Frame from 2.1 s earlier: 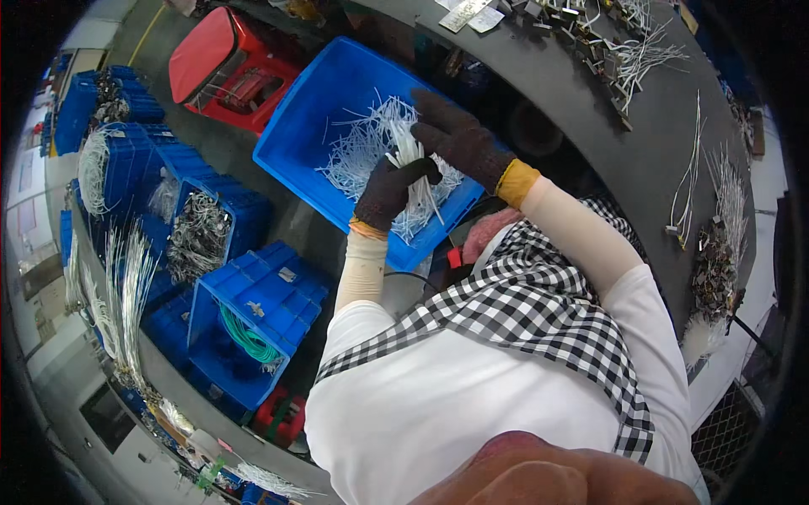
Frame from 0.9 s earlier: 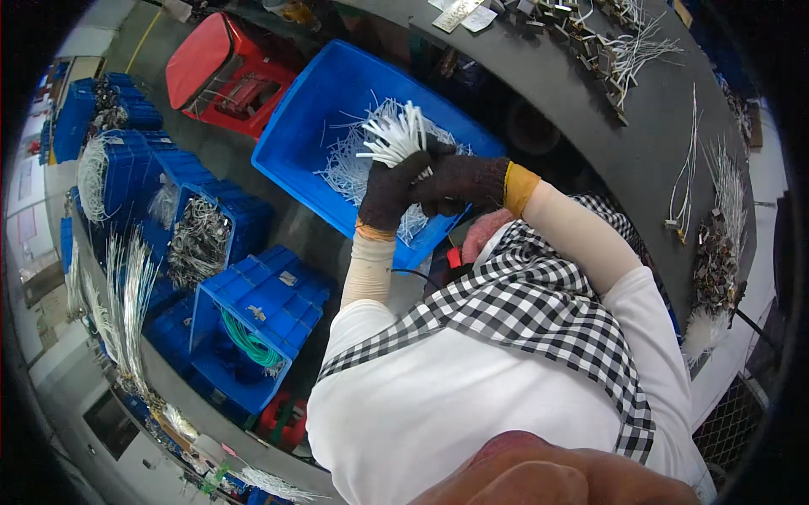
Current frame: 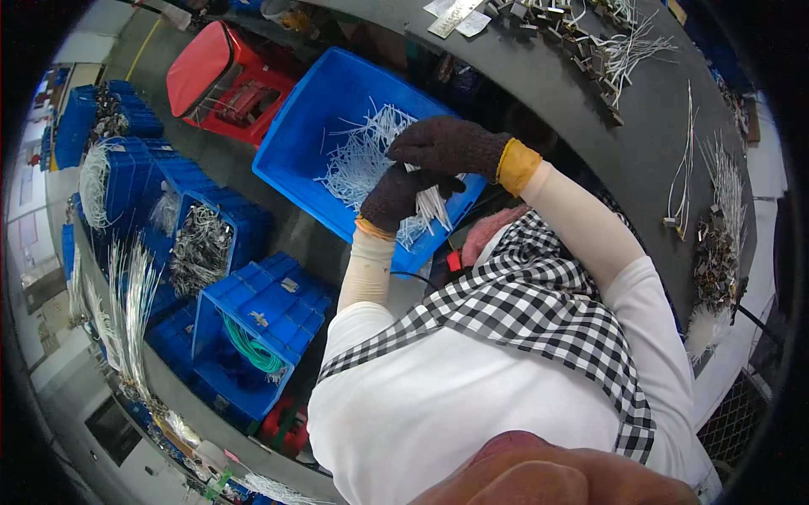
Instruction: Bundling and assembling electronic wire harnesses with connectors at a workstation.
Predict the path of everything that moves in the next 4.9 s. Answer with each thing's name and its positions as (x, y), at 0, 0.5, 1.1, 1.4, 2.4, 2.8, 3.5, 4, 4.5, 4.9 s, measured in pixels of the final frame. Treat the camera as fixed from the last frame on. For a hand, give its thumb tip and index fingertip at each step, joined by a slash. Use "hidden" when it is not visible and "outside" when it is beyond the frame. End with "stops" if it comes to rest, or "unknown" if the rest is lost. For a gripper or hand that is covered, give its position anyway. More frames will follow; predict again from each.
bundle of short white sleeves: (422, 189) (396, 149) (412, 148) hidden hidden hidden (634, 152) (678, 189) hidden hidden
left hand: (442, 189)/(448, 175) (400, 140)/(391, 115) (419, 141)/(421, 127) (468, 143)/(477, 128) (621, 206)/(636, 200) (640, 209)/(653, 204) (641, 166)/(648, 157) (675, 206)/(684, 206) (644, 224)/(659, 225) (640, 215)/(655, 208)
right hand: (402, 161)/(391, 142) (437, 127)/(407, 133) (414, 150)/(402, 104) (463, 153)/(445, 129) (654, 193)/(666, 174) (645, 182)/(653, 164) (675, 173)/(689, 158) (690, 202)/(692, 190) (684, 216)/(688, 200) (647, 189)/(651, 173)

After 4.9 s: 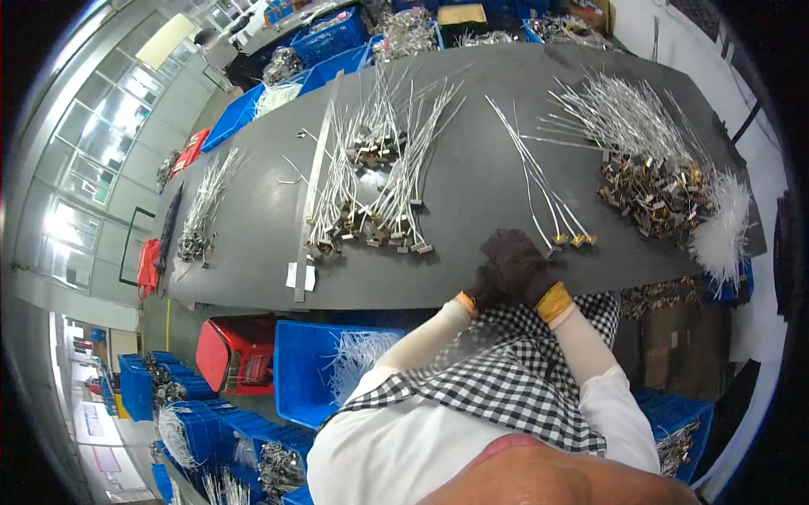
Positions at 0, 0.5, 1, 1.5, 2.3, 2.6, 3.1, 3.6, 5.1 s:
bundle of short white sleeves: hidden hidden hidden hidden (481, 241) (499, 244) (527, 264) (542, 241) (556, 234)
left hand: (527, 273)/(536, 250) (527, 255)/(525, 227) (508, 268)/(514, 243) (516, 270)/(522, 249) (500, 240)/(505, 229) (511, 232)/(521, 233) (534, 284)/(550, 275) (566, 277)/(569, 263) (568, 260)/(574, 241)
right hand: (484, 268)/(488, 244) (469, 274)/(475, 241) (473, 264)/(475, 240) (472, 250)/(477, 222) (520, 219)/(524, 193) (545, 226)/(538, 211) (518, 259)/(514, 223) (582, 227)/(572, 205) (650, 223)/(658, 209)

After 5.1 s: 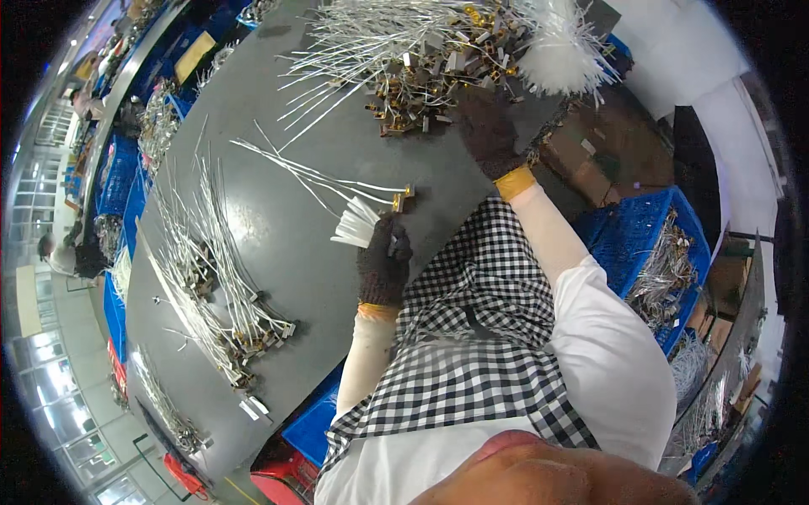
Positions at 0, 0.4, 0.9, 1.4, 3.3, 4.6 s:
bundle of short white sleeves: (369, 230) (385, 232) (467, 184) (392, 146) (362, 253) (397, 191)
white wire with metal connector: hidden hidden (532, 171) (497, 222) hidden hidden
left hand: (401, 238)/(392, 217) (420, 239)/(415, 218) (503, 207)/(499, 196) (415, 141)/(417, 129) (381, 247)/(381, 236) (439, 204)/(425, 186)
right hand: (463, 115)/(460, 93) (483, 116)/(479, 93) (587, 260)/(587, 252) (583, 324)/(577, 320) (407, 130)/(399, 118) (455, 187)/(446, 179)

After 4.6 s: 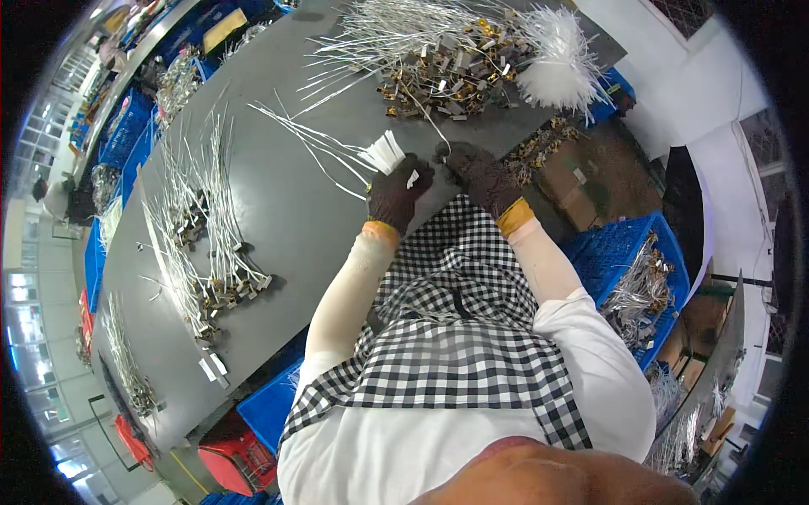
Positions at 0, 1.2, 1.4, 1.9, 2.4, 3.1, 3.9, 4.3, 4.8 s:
bundle of short white sleeves: (393, 162) (374, 131) (383, 136) (403, 194) (335, 205) (374, 195) (425, 149) (363, 137) (390, 145)
white wire with metal connector: (407, 92) (473, 211) (470, 214) (362, 166) (326, 122) hidden hidden hidden hidden
white wire with metal connector: hidden hidden hidden hidden hidden hidden (501, 229) (471, 217) (472, 218)
left hand: (430, 179)/(419, 162) (412, 141)/(404, 128) (407, 143)/(408, 132) (426, 206)/(426, 186) (363, 202)/(366, 195) (396, 198)/(401, 190) (451, 163)/(452, 152) (390, 142)/(389, 127) (422, 166)/(421, 152)
right hand: (446, 163)/(439, 157) (564, 325)/(562, 320) (560, 318)/(556, 312) (447, 217)/(445, 190) (431, 145)/(435, 128) (427, 128)/(427, 111) (563, 345)/(558, 335) (564, 335)/(560, 328) (541, 301)/(537, 293)

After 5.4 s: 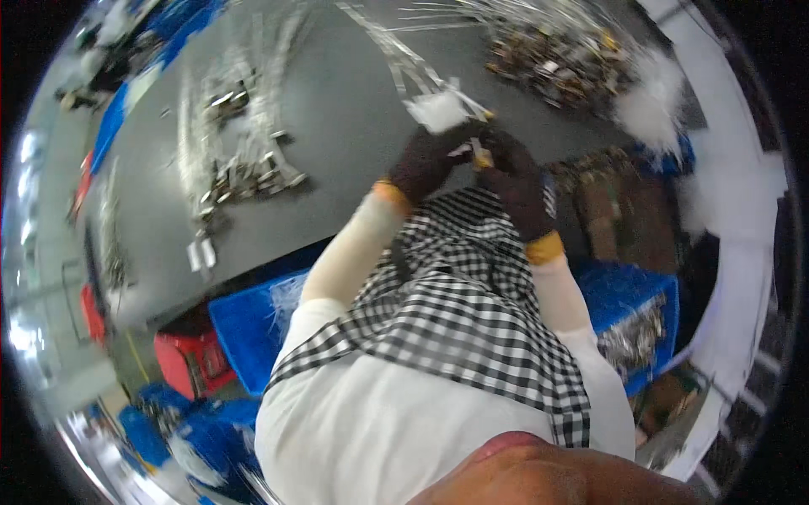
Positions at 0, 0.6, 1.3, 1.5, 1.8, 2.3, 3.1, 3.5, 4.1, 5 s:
bundle of short white sleeves: (445, 121) (407, 125) (456, 133) (474, 137) (524, 142) (518, 97) (498, 134) (415, 93) (450, 117) (409, 126)
white wire with metal connector: hidden hidden hidden (565, 68) (586, 134) (552, 193) (503, 106) (442, 79) (450, 70) (444, 57)
left hand: (480, 145)/(488, 129) (433, 141)/(433, 125) (478, 142)/(483, 140) (497, 165)/(504, 153) (536, 175)/(539, 159) (534, 103)/(544, 102) (521, 165)/(529, 148) (461, 107)/(457, 88) (478, 131)/(486, 122) (437, 140)/(440, 131)
right hand: (491, 167)/(497, 135) (554, 107)/(565, 95) (582, 93)/(592, 80) (584, 133)/(592, 125) (582, 250)/(582, 245) (550, 344)/(546, 344) (533, 222)/(537, 201) (499, 182)/(499, 164) (498, 165)/(500, 144) (567, 129)/(581, 114)

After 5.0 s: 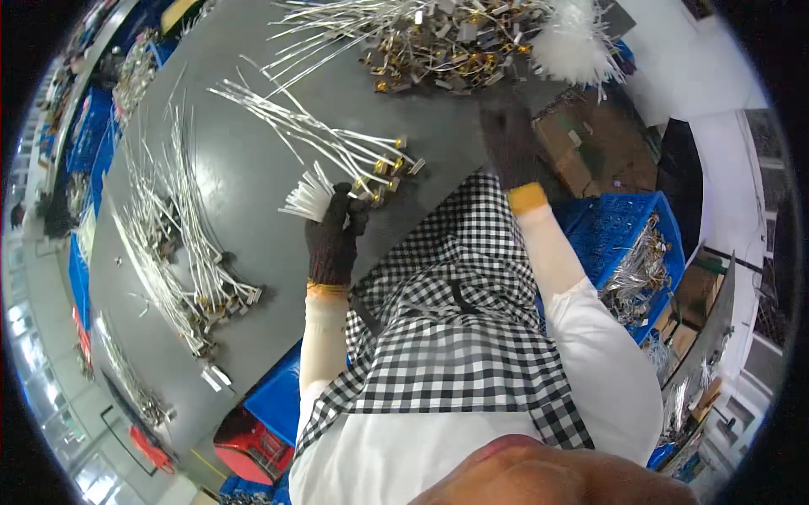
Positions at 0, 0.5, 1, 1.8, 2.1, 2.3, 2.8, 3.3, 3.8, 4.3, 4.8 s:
bundle of short white sleeves: (319, 205) (411, 152) (405, 97) (381, 113) (410, 172) (393, 190) (327, 211) (361, 195) (462, 142) (430, 115) (327, 121)
white wire with metal connector: hidden (463, 75) (500, 195) (482, 192) (397, 132) (343, 142) (309, 124) hidden hidden hidden hidden
white wire with metal connector: hidden hidden hidden hidden hidden hidden hidden hidden (492, 108) (504, 199) (471, 208)
left hand: (352, 204)/(351, 191) (455, 176)/(448, 153) (447, 106)/(448, 91) (400, 108)/(411, 95) (443, 187)/(445, 170) (422, 195)/(422, 175) (363, 205)/(361, 193) (393, 196)/(394, 178) (494, 171)/(494, 152) (469, 132)/(460, 117) (358, 108)/(358, 88)
right hand: (482, 113)/(491, 88) (513, 169)/(511, 153) (552, 318)/(547, 312) (552, 305)/(549, 299) (487, 234)/(482, 212) (435, 197)/(432, 164) (443, 137)/(443, 110) (452, 76)/(455, 51) (522, 222)/(521, 215) (557, 331)/(554, 320) (554, 315)/(549, 308)

